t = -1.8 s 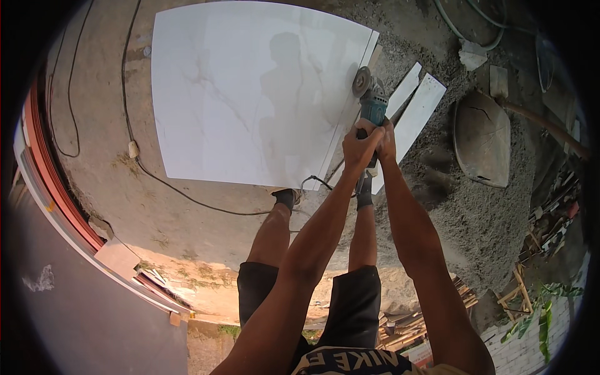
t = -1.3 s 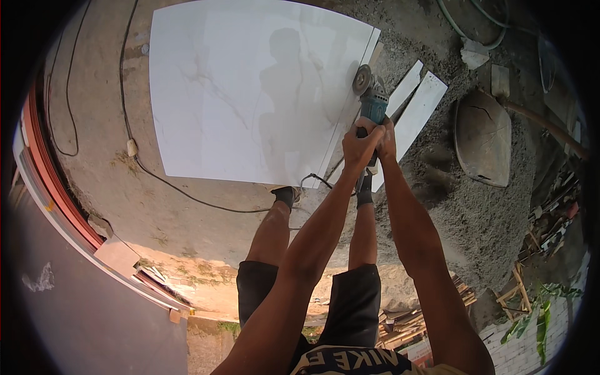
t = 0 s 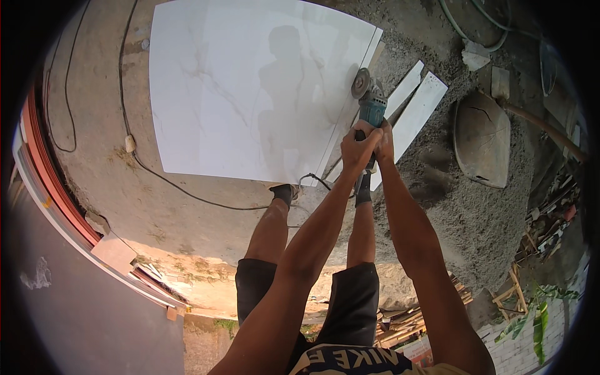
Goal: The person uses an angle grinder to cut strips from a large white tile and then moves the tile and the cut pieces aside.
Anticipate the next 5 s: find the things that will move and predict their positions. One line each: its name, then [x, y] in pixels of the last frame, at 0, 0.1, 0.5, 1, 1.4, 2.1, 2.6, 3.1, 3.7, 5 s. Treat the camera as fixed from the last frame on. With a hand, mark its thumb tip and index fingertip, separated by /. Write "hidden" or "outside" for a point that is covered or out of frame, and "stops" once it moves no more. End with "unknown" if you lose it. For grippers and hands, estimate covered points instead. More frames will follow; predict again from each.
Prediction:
teal angle grinder: [372, 110] [369, 112] [368, 116] [368, 115] [366, 118] [365, 118] [366, 121] [363, 129] stops
left hand: [378, 132]/[369, 133] [375, 134]/[366, 136] [375, 138]/[364, 139] [375, 138]/[364, 139] [373, 140]/[362, 140] [370, 140]/[360, 141] [371, 143]/[362, 144] [369, 150]/[359, 150] [368, 153]/[358, 153] [365, 155]/[356, 155]
right hand: [360, 126]/[368, 120] [362, 127]/[368, 124] [360, 132]/[368, 122] [357, 131]/[363, 128] [357, 132]/[362, 129] [358, 133]/[362, 131] [356, 135]/[361, 133] [356, 142]/[363, 142] [353, 145]/[359, 146] [349, 147]/[354, 143]

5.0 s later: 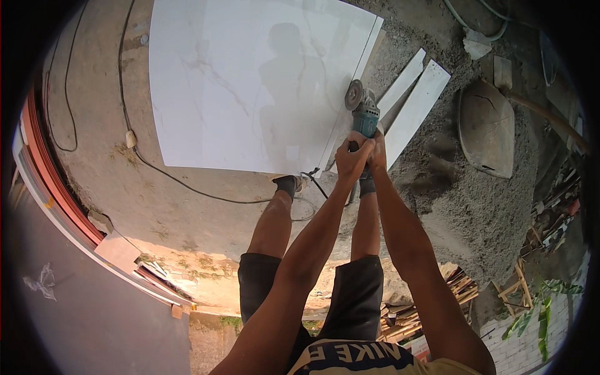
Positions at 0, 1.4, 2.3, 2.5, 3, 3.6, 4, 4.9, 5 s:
teal angle grinder: [366, 120] [370, 149] [381, 163] [366, 151] [360, 138] [356, 138] [360, 134] [362, 122] [364, 121]
left hand: [371, 142]/[362, 143] [373, 174]/[365, 173] [330, 193]/[321, 189] [360, 173]/[344, 161] [367, 161]/[357, 153] [362, 159]/[354, 156] [365, 153]/[357, 151] [367, 144]/[357, 143] [367, 143]/[358, 142]
right hand: [354, 135]/[359, 131] [359, 162]/[365, 160] [369, 176]/[374, 168] [352, 165]/[358, 157] [352, 154]/[355, 149] [349, 153]/[353, 146] [351, 149]/[357, 143] [351, 141]/[357, 136] [351, 140]/[357, 137]

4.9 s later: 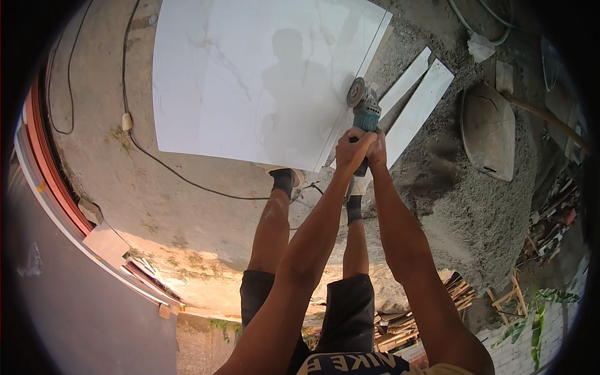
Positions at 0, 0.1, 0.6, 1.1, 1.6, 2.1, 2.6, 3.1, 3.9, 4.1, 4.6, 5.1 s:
teal angle grinder: [367, 115] [368, 114] [363, 128] [364, 128] [363, 124] [361, 133] [361, 130] [358, 133] [357, 137] [360, 137] [357, 141] [357, 144]
left hand: [371, 136]/[361, 137] [372, 135]/[361, 136] [368, 147]/[357, 147] [369, 147]/[361, 146] [368, 143]/[359, 143] [366, 151]/[358, 149] [365, 150]/[356, 148] [363, 152]/[356, 151] [361, 155]/[354, 154] [364, 155]/[356, 155] [361, 159]/[354, 160] [361, 162]/[354, 162]
right hand: [354, 134]/[360, 130] [354, 133]/[360, 131] [353, 143]/[357, 139] [356, 141]/[360, 138] [350, 140]/[358, 136] [349, 148]/[356, 142] [350, 144]/[355, 140] [347, 147]/[353, 142] [347, 151]/[354, 145] [351, 152]/[359, 145] [347, 155]/[355, 153] [347, 160]/[354, 154]

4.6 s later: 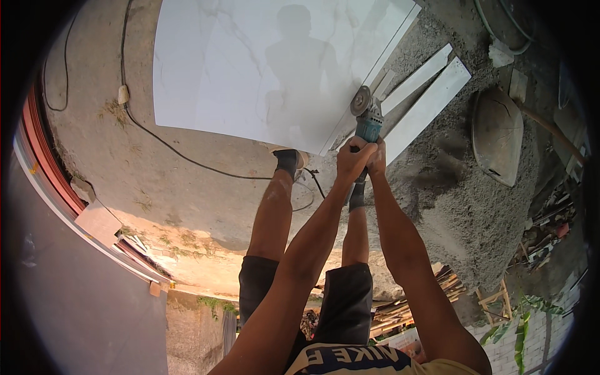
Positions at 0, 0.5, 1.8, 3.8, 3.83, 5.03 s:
teal angle grinder: [368, 127] [368, 130] [365, 134] [357, 143] stops
left hand: [373, 146]/[364, 146] [373, 149]/[364, 148] [368, 153]/[360, 153] [359, 162]/[353, 162] stops
right hand: [357, 140]/[365, 139] [355, 145]/[363, 139] [354, 146]/[360, 142] [346, 156]/[353, 150] [345, 156]/[353, 150] [344, 159]/[351, 156]

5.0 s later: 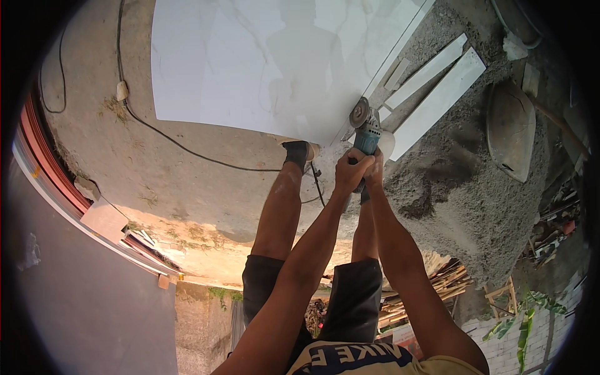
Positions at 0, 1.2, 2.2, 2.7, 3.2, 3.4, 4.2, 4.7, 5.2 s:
teal angle grinder: [367, 139] [394, 173] [376, 134] [376, 135] [374, 134] [373, 134] [374, 133] stops
left hand: [371, 159]/[364, 157] [336, 140]/[328, 142] [390, 155]/[369, 143] [383, 154]/[371, 147] [377, 155]/[369, 154] [376, 154]/[370, 155] stops
right hand: [355, 152]/[362, 148] [383, 185]/[383, 181] [364, 148]/[368, 148] [365, 148]/[370, 144] [366, 146]/[369, 141] [366, 145]/[369, 141] [365, 143]/[369, 141] [367, 141]/[371, 139] [367, 140]/[371, 136]

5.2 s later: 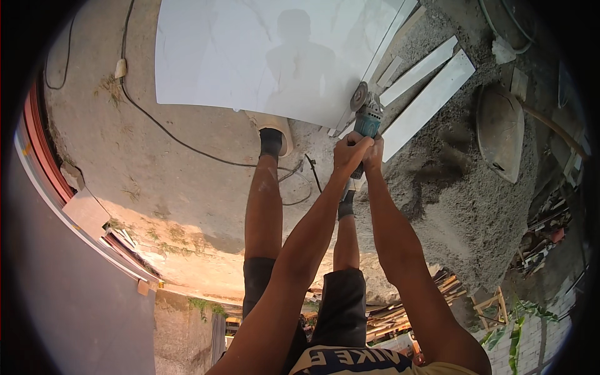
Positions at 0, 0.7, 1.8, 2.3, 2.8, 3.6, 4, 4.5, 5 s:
teal angle grinder: [367, 122] [369, 129] [366, 131] [365, 139] stops
left hand: [370, 141]/[365, 146] [369, 148]/[364, 152] [368, 149]/[362, 151] [367, 157]/[363, 161] stops
right hand: [360, 134]/[364, 132] [357, 143]/[364, 139] [358, 143]/[363, 142] [358, 152]/[362, 147] [357, 157]/[363, 151] [353, 156]/[356, 154] [353, 152]/[357, 152] [350, 160]/[361, 151] [351, 157]/[360, 152]

